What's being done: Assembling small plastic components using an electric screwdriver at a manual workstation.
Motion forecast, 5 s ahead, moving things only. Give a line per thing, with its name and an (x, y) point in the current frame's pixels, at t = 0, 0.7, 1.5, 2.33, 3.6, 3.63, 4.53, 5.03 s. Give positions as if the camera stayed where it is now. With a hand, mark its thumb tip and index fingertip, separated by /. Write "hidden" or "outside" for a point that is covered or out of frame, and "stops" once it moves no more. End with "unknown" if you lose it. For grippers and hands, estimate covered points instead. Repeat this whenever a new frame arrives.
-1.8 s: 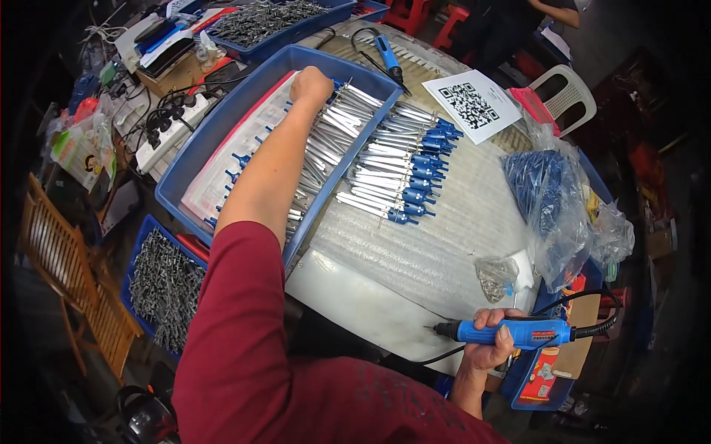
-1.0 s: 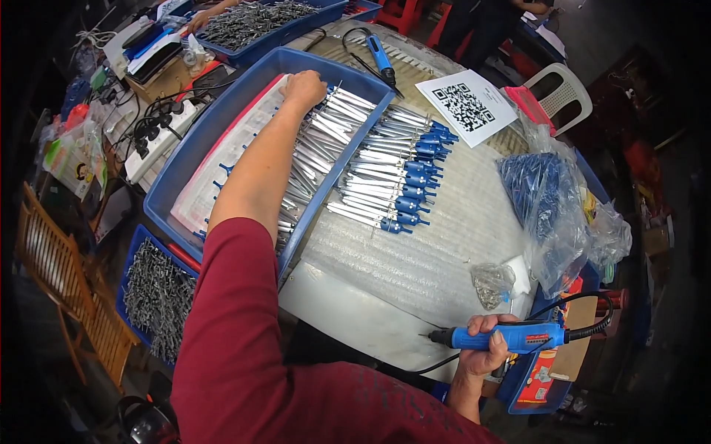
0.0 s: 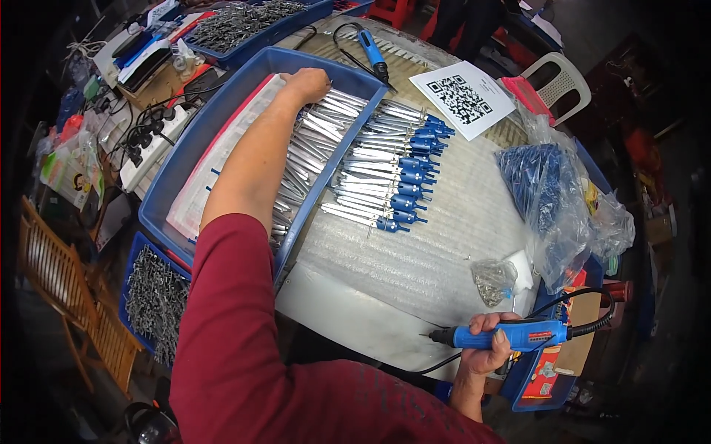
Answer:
blue electric screwdriver: (508, 335) (509, 343) hidden (509, 356) (509, 376) (510, 377) (483, 382) (480, 380)
metal drawing compass with blue cap: hidden hidden (378, 196) (377, 198) (372, 351) (372, 353) (376, 355) (378, 355)
left hand: (327, 88)/(326, 88) (332, 87)/(324, 76) (380, 198)/(380, 185) (370, 209)/(376, 193) (378, 355)/(375, 356) (377, 356)/(375, 357) (382, 358)/(381, 363) (383, 358)/(380, 366)

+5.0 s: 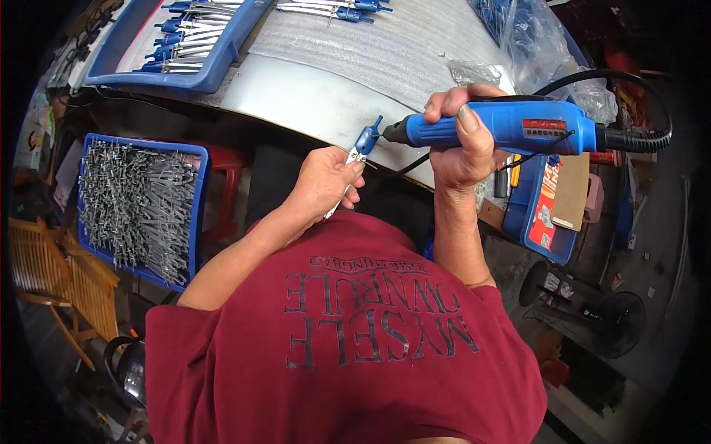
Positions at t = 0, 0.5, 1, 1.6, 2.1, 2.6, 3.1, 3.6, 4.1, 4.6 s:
blue electric screwdriver: (500, 127) (489, 108) (476, 102) (483, 98) (468, 86) (496, 103) (522, 140) (518, 136) (514, 131) (509, 125)
metal drawing compass with blue cap: (354, 162) (355, 163) (355, 163) (355, 165) (354, 167) (352, 160) (243, 12) outside outside outside
right hand: (466, 113)/(477, 81) (430, 94)/(451, 69) (408, 91)/(436, 67) (427, 86)/(448, 63) (393, 86)/(416, 65) (441, 91)/(471, 61) (513, 125)/(522, 102) (507, 124)/(517, 101) (504, 124)/(510, 101) (499, 120)/(509, 97)

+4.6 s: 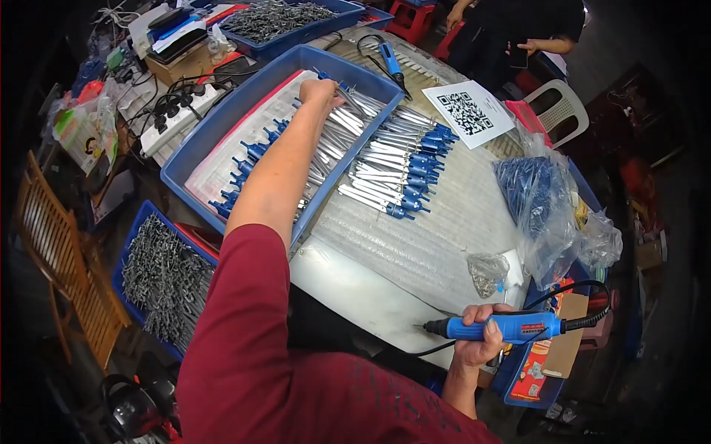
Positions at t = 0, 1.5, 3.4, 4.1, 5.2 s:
blue electric screwdriver: (498, 327) (495, 317) (501, 337) (504, 339) (483, 344)
metal drawing compass with blue cap: (341, 92) (351, 88) (364, 93) hidden hidden
metal drawing compass with blue cap: hidden hidden (403, 164) (383, 318) (375, 334)
left hand: (336, 83)/(335, 86) (333, 79)/(334, 81) (393, 164)/(396, 157) (383, 325)/(384, 327) (378, 339)/(377, 346)
right hand: (490, 325)/(504, 303) (487, 315)/(497, 296) (490, 335)/(502, 312) (496, 332)/(507, 310) (469, 337)/(487, 310)

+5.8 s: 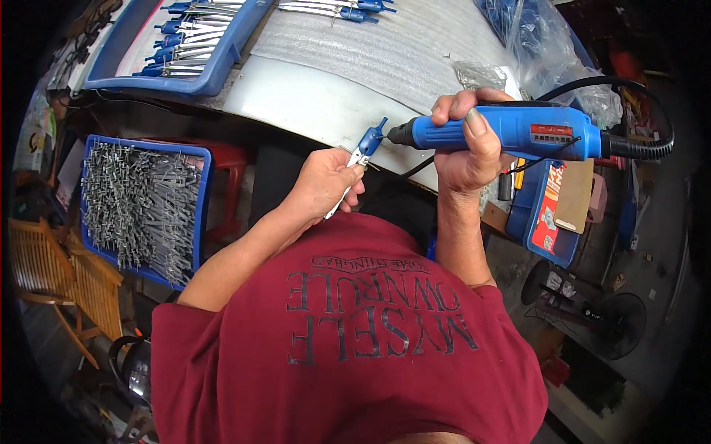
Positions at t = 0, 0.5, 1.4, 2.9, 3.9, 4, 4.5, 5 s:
blue electric screwdriver: (500, 131) (491, 114) (486, 108) (486, 100) (517, 148) (518, 148) (515, 143) (510, 135)
metal drawing compass with blue cap: (357, 162) (357, 163) (359, 161) (359, 159) outside outside outside outside
left hand: (362, 170)/(362, 179) (364, 167)/(364, 178) (364, 167)/(364, 179) (365, 164)/(366, 174) outside outside outside outside
right hand: (473, 117)/(484, 85) (429, 104)/(454, 71) (420, 98)/(444, 72) (421, 91)/(447, 66) (500, 137)/(515, 113) (501, 137)/(516, 113) (502, 137)/(512, 112) (499, 132)/(505, 108)

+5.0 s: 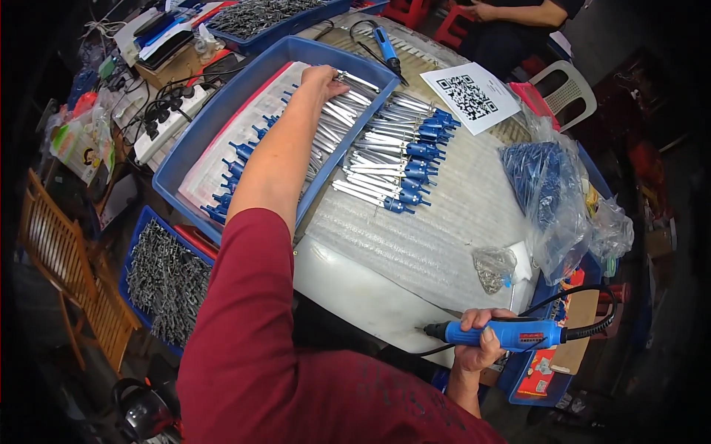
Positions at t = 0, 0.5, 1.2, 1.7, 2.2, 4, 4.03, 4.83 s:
blue electric screwdriver: (498, 334) (497, 334) (498, 340) (497, 347) (503, 356) (475, 352) (473, 352) (470, 346)
metal drawing compass with blue cap: hidden hidden hidden (396, 165) (399, 249) (379, 335) stops
left hand: (336, 72)/(336, 73) (321, 73)/(323, 77) (394, 153)/(394, 146) (389, 171)/(389, 161) (400, 263)/(397, 262) (381, 341)/(380, 348) stops
right hand: (488, 334)/(501, 309) (486, 332)/(500, 309) (485, 340)/(499, 313) (483, 347)/(500, 320) (489, 352)/(506, 324) (446, 343)/(469, 315) (443, 341)/(467, 314) (425, 332)/(444, 316)

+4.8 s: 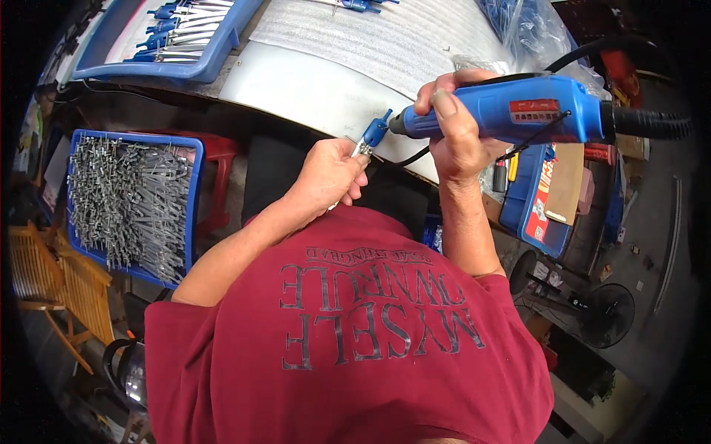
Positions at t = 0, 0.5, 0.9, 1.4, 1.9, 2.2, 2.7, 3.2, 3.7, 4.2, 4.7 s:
blue electric screwdriver: (502, 111) (504, 107) (502, 107) (493, 94) (493, 91) (530, 139) (526, 144) (515, 138) (507, 125) (509, 129) (512, 129)
metal drawing compass with blue cap: (361, 152) (362, 151) (363, 151) (361, 154) (363, 152) (352, 145) outside outside outside outside outside
left hand: (366, 158)/(367, 168) (366, 158)/(367, 168) (365, 159)/(367, 168) (365, 160)/(366, 171) (367, 155)/(368, 164) (356, 148)/(355, 158) outside outside outside outside outside
right hand: (437, 93)/(457, 74) (451, 90)/(469, 66) (446, 94)/(470, 63) (416, 81)/(448, 61) (419, 82)/(447, 58) (508, 122)/(527, 95) (512, 134)/(521, 105) (497, 130)/(515, 102) (493, 116)/(503, 91) (496, 121)/(506, 94) (498, 124)/(505, 98)

